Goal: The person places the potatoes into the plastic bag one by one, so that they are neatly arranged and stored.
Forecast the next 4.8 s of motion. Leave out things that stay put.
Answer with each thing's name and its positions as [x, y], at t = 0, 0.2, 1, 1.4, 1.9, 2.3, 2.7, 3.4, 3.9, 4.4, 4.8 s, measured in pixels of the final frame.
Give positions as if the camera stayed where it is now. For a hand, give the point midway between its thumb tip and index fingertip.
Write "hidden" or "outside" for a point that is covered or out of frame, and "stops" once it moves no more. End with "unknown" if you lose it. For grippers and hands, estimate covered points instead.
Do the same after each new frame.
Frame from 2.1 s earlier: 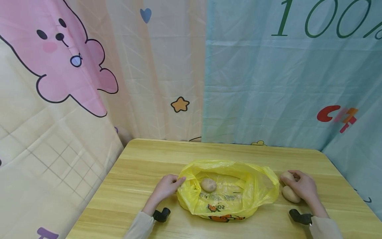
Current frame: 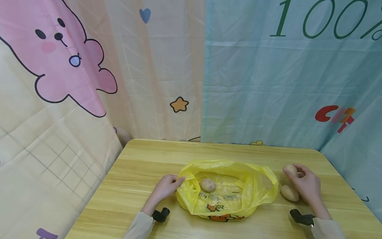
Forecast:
light brown potato: [290, 171] [290, 170] [289, 166] [288, 164] [286, 162] [284, 161] [281, 160] [272, 160] [266, 161] [258, 164] [253, 166]
right hand: [290, 168] [289, 167] [287, 163] [287, 161] [284, 159] [281, 158] [279, 158] [269, 158] [263, 160] [255, 164] [250, 166]

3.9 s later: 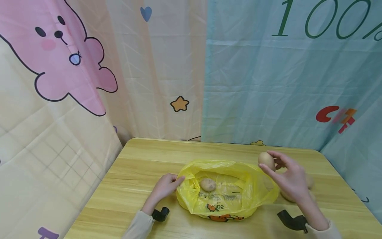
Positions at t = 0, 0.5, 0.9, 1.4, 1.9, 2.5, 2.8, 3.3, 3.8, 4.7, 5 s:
light brown potato: [266, 161] [259, 164] [254, 166] [245, 169] [238, 171] [232, 175] [229, 176] [226, 180] [224, 182] stops
right hand: [264, 161] [256, 164] [250, 166] [241, 169] [233, 171] [226, 176] [224, 177] [221, 181] stops

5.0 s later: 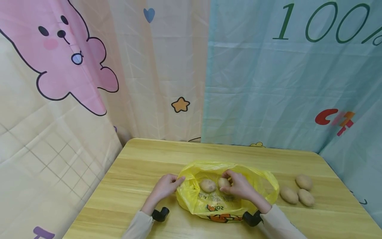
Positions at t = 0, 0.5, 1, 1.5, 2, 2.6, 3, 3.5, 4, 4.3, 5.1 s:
right hand: [220, 185] [220, 184] [219, 184] [218, 183] [217, 183] [218, 183] [221, 185] [223, 186] [225, 186] [227, 184] [232, 176]

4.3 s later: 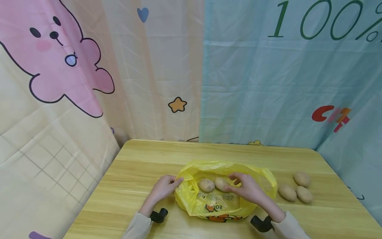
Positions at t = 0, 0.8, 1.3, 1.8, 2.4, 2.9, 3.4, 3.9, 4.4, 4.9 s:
right hand: [226, 183] [231, 175] [239, 171] [253, 165] [268, 161] [278, 161] [286, 162] [293, 165] [297, 168] [299, 171]

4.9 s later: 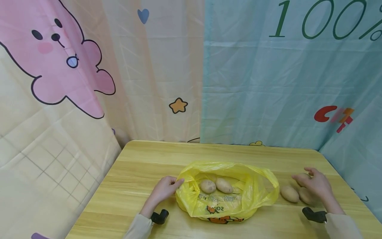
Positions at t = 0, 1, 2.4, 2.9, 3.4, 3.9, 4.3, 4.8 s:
light brown potato: [304, 180] [304, 179] [304, 179] [304, 179] [303, 176] [302, 174] [300, 173] [299, 172]
right hand: [301, 172] [302, 175] [302, 175] [303, 175] [302, 172] [300, 170] [297, 169] [295, 168]

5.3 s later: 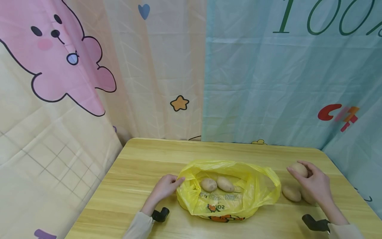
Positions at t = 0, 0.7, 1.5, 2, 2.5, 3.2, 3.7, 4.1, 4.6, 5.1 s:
light brown potato: [299, 171] [295, 168] [287, 167] [283, 169] [276, 171] [263, 176] [257, 176] [251, 175] [245, 176] [241, 177]
right hand: [294, 166] [290, 163] [281, 163] [277, 165] [269, 168] [257, 174] [250, 174] [244, 173] [238, 176] [235, 178]

